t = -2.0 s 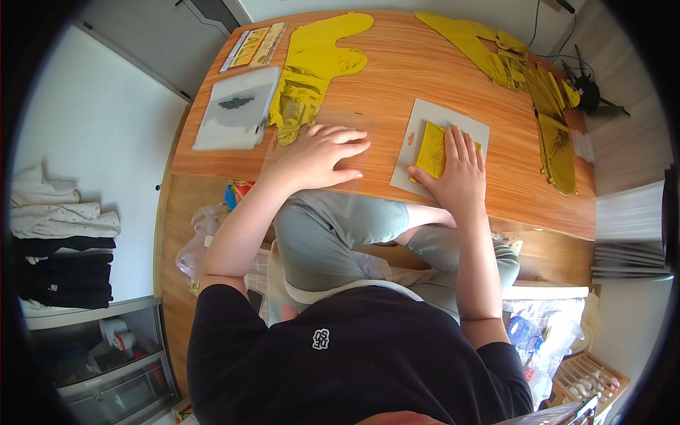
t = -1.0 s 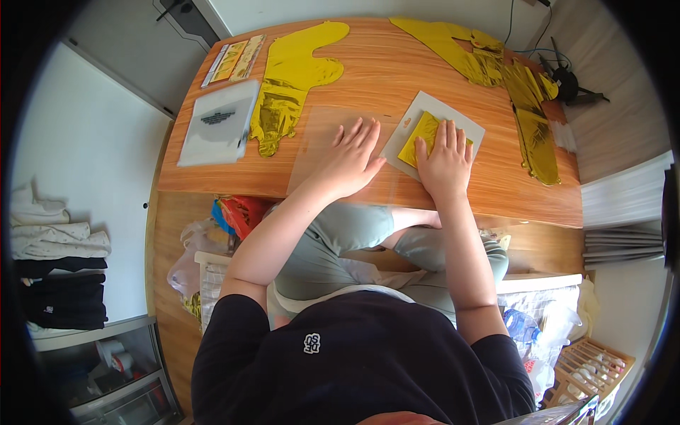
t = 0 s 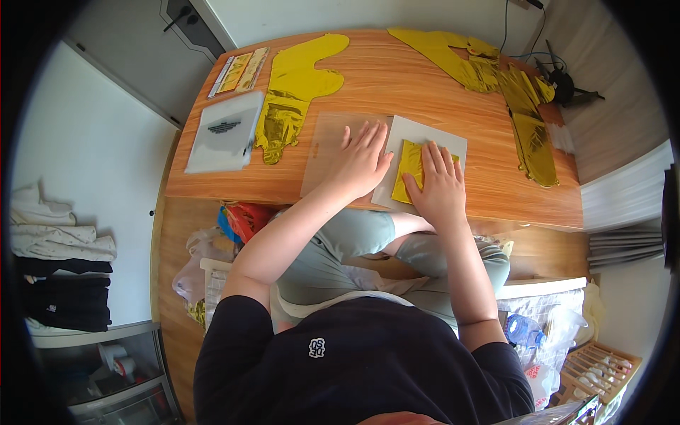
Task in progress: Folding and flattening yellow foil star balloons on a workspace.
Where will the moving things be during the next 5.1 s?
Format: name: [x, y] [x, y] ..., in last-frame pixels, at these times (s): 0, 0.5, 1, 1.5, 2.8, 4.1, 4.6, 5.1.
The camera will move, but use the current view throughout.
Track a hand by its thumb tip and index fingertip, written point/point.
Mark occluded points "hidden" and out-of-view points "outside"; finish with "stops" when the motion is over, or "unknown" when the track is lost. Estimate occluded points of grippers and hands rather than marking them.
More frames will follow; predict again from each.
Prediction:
folded gold foil balloon: [423, 173] [417, 170] [417, 170] [417, 170] [417, 170] [424, 180] [407, 171] [401, 173]
grey cardboard backing card: [421, 166] [417, 164] [417, 164] [417, 164] [417, 164] [424, 173] [406, 167] [399, 169]
left hand: [391, 155]/[381, 125] [376, 174]/[378, 148] [204, 362]/[196, 355] [266, 369]/[258, 391] [287, 219]/[284, 202] [392, 163]/[387, 140] [390, 163]/[379, 138] [389, 174]/[383, 136]
right hand: [408, 174]/[429, 146] [414, 173]/[433, 146] [422, 162]/[439, 136] [414, 172]/[434, 145] [394, 166]/[421, 139] [408, 181]/[427, 149] [400, 168]/[407, 142] [396, 169]/[403, 141]

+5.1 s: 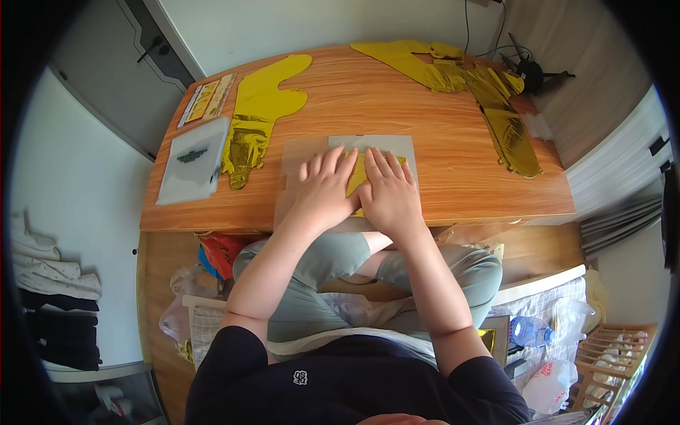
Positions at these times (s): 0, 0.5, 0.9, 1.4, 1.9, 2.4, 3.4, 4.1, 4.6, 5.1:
folded gold foil balloon: [373, 184] [375, 185] [363, 185] [366, 185] [363, 182] [363, 180] [325, 182] [333, 186] stops
grey cardboard backing card: [371, 181] [370, 181] [359, 182] [361, 182] [359, 180] [359, 179] [326, 180] [333, 185] stops
clear plastic bag with printed warning: [322, 185] [325, 183] [328, 183] [327, 183] [328, 182] [329, 181] [327, 180] [336, 186] stops
left hand: [361, 188]/[351, 149] [369, 187]/[357, 150] [369, 183]/[364, 152] [369, 182]/[362, 151] [369, 184]/[363, 150] [367, 180]/[364, 150] [367, 186]/[375, 154] [296, 160]/[288, 158] [307, 152]/[302, 156] [300, 149]/[301, 153]
right hand: [368, 181]/[372, 151] [384, 179]/[397, 150] [377, 173]/[385, 149] [385, 213]/[392, 161] [383, 212]/[388, 160] [387, 206]/[393, 162] [364, 214]/[360, 188] [363, 224]/[368, 189] [359, 234]/[366, 199] [361, 234]/[368, 199]

